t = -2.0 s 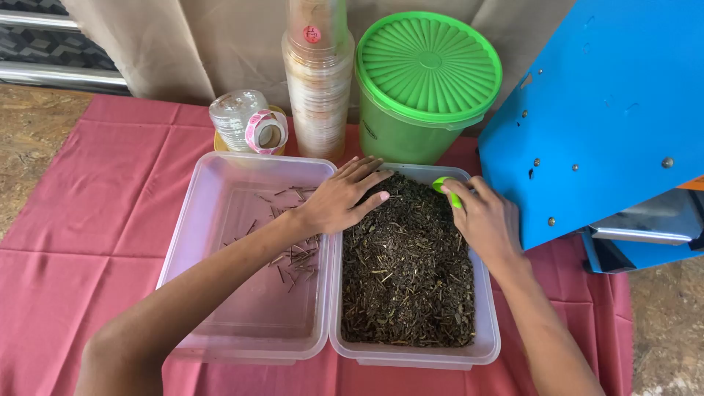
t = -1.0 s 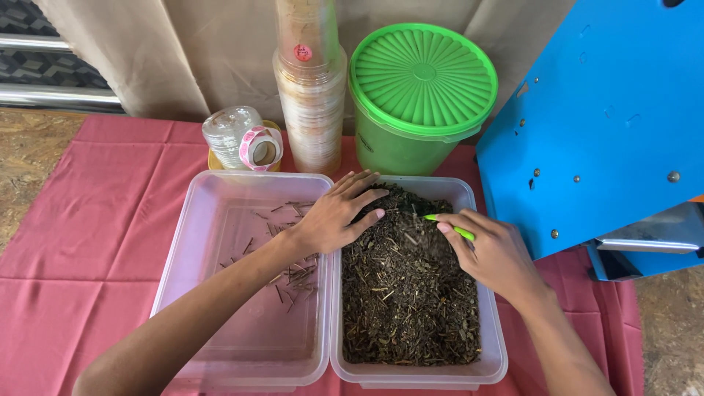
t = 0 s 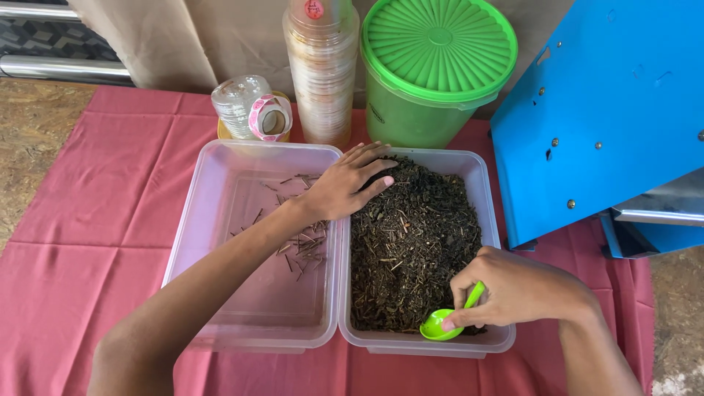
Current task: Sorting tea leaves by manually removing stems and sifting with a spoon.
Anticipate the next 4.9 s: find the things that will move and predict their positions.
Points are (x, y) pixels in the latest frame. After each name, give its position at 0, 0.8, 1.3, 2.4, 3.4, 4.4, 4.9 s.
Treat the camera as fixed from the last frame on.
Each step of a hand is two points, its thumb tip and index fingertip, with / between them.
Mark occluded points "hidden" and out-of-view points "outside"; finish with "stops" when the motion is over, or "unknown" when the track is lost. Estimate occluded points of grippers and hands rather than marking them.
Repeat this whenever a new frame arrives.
green plastic spoon: (454, 315) (426, 302) (416, 278) (406, 237) (409, 223) (430, 195) (444, 215)
right hand: (442, 326)/(463, 323) (418, 313)/(426, 312) (408, 284)/(443, 292) (426, 253)/(415, 242) (419, 234)/(417, 224) (441, 213)/(435, 189) (471, 222)/(448, 206)

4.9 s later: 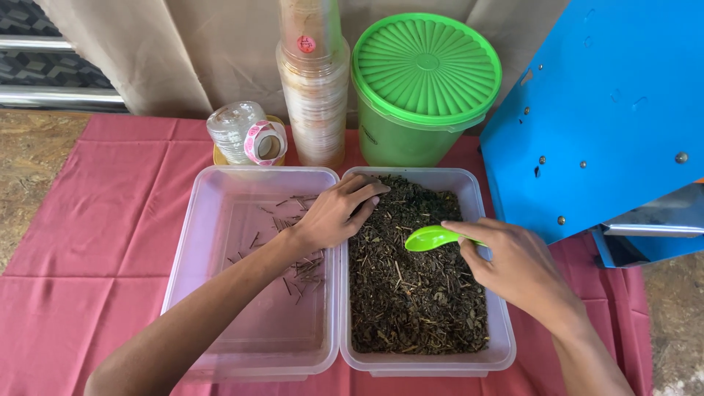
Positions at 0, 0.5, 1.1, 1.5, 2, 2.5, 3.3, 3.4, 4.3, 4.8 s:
green plastic spoon: (440, 235) (433, 241) (416, 246) (421, 195) (419, 183) (422, 221) (418, 219) (419, 216) (437, 207) (432, 202)
left hand: (375, 200)/(385, 193) (374, 201)/(384, 193) (374, 199)/(385, 192) (371, 197)/(383, 186) (369, 196)/(381, 183) (374, 203)/(382, 199) (374, 210)/(393, 207) (372, 213)/(395, 212) (383, 207)/(381, 204) (380, 209)/(382, 209)
right hand: (466, 242)/(443, 226) (451, 244)/(442, 229) (434, 240)/(427, 230) (437, 195)/(442, 200) (439, 192)/(425, 181) (444, 220)/(445, 231) (440, 220)/(438, 230) (440, 218)/(439, 225) (459, 212)/(460, 220) (454, 203)/(455, 215)

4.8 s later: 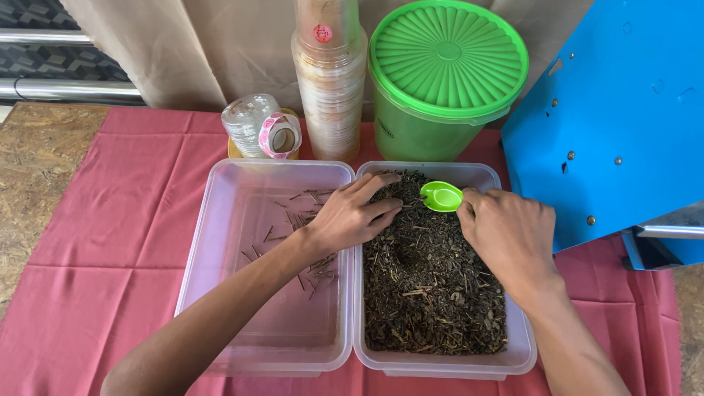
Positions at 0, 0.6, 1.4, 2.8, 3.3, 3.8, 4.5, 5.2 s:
green plastic spoon: (450, 198) (448, 195) (436, 209) (431, 213) (431, 214) (428, 214) (426, 215) (422, 215)
left hand: (396, 205)/(397, 205) (397, 210)/(398, 209) (397, 207)/(396, 208) (395, 209)/(397, 211) (401, 218)/(398, 218) (404, 228)/(403, 224) (401, 221)/(403, 216) (401, 219)/(403, 215)
right hand: (473, 200)/(474, 212) (469, 198)/(467, 199) (456, 207)/(448, 208) (451, 210)/(445, 207) (449, 212)/(445, 209) (445, 212)/(443, 208) (443, 212)/(440, 210) (438, 213)/(437, 213)

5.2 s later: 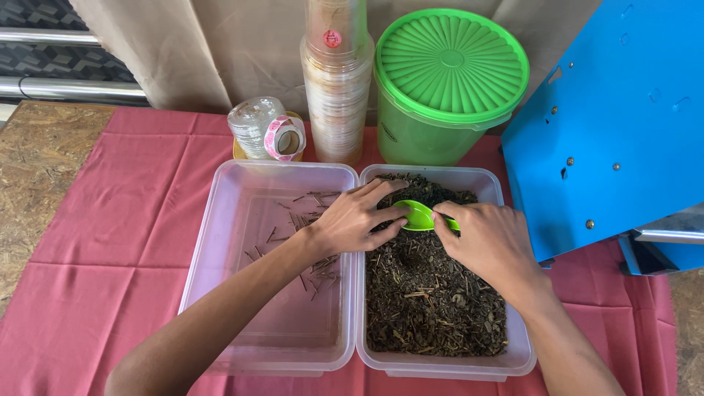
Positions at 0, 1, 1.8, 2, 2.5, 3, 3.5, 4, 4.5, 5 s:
left hand: (404, 221)/(406, 217) (390, 224)/(401, 226) (391, 223)/(408, 224) (389, 220)/(407, 219) (389, 223)/(400, 226) (387, 217)/(394, 226) (387, 217)/(405, 223) (387, 214)/(400, 218) (389, 216)/(403, 219) (405, 223)/(402, 223)

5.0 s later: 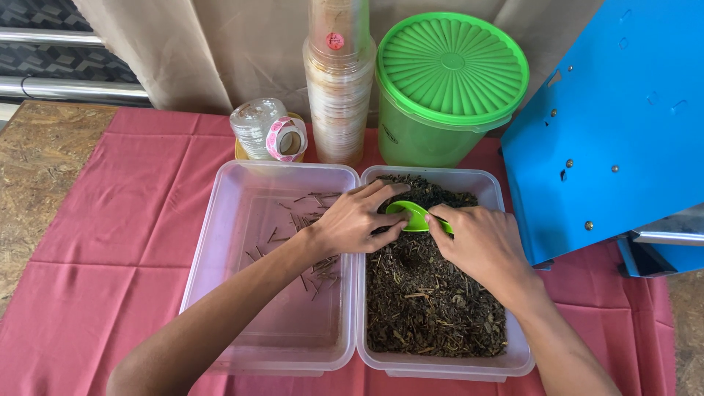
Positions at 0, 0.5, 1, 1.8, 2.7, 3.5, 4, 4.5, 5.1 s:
green plastic spoon: (419, 218) (420, 215) (418, 213) (469, 199) (444, 231) stops
left hand: (405, 224)/(402, 223) (396, 206)/(387, 196) (401, 207)/(386, 204) (405, 212)/(396, 208) (415, 197)/(419, 199) (408, 200)/(417, 211) (406, 204)/(415, 214) (405, 207)/(414, 209) (409, 210)/(418, 207)
right hand: (435, 219)/(433, 217) (439, 214)/(433, 209) (436, 209)/(431, 208) (480, 201)/(486, 205) (404, 228)/(421, 202) (421, 212)/(416, 208) stops

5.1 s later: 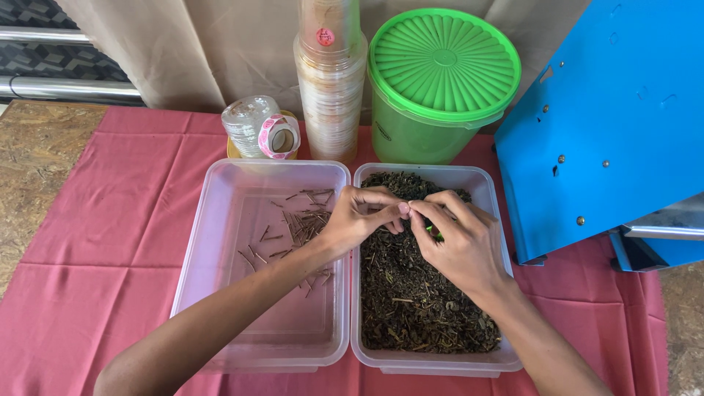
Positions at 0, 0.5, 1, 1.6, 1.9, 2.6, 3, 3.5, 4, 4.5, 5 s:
green plastic spoon: (433, 229) (433, 229) (433, 229) (433, 229) (433, 229) (433, 229) (433, 229) (446, 226) (457, 235) (478, 209) (473, 196)
small brown tea stem: (408, 206) (409, 201) (341, 205) (308, 240) (316, 248) hidden hidden hidden hidden hidden hidden
left hand: (404, 208)/(413, 205) (403, 206)/(407, 206) (336, 210)/(338, 210) (302, 256)/(312, 244) (305, 251)/(309, 247) (290, 218)/(294, 205) (287, 208)/(281, 229) (298, 226)/(279, 240) (388, 225)/(394, 198) (405, 201)/(412, 180) (404, 205)/(411, 187)
right hand: (415, 208)/(411, 208) (417, 204)/(406, 202) (347, 208)/(345, 204) (317, 249)/(314, 240) (324, 258)/(322, 251) (339, 231)/(328, 226) (334, 235)/(330, 231) (433, 221)/(433, 191) (452, 241)/(452, 218) (484, 200)/(469, 194) (464, 196)/(465, 203)

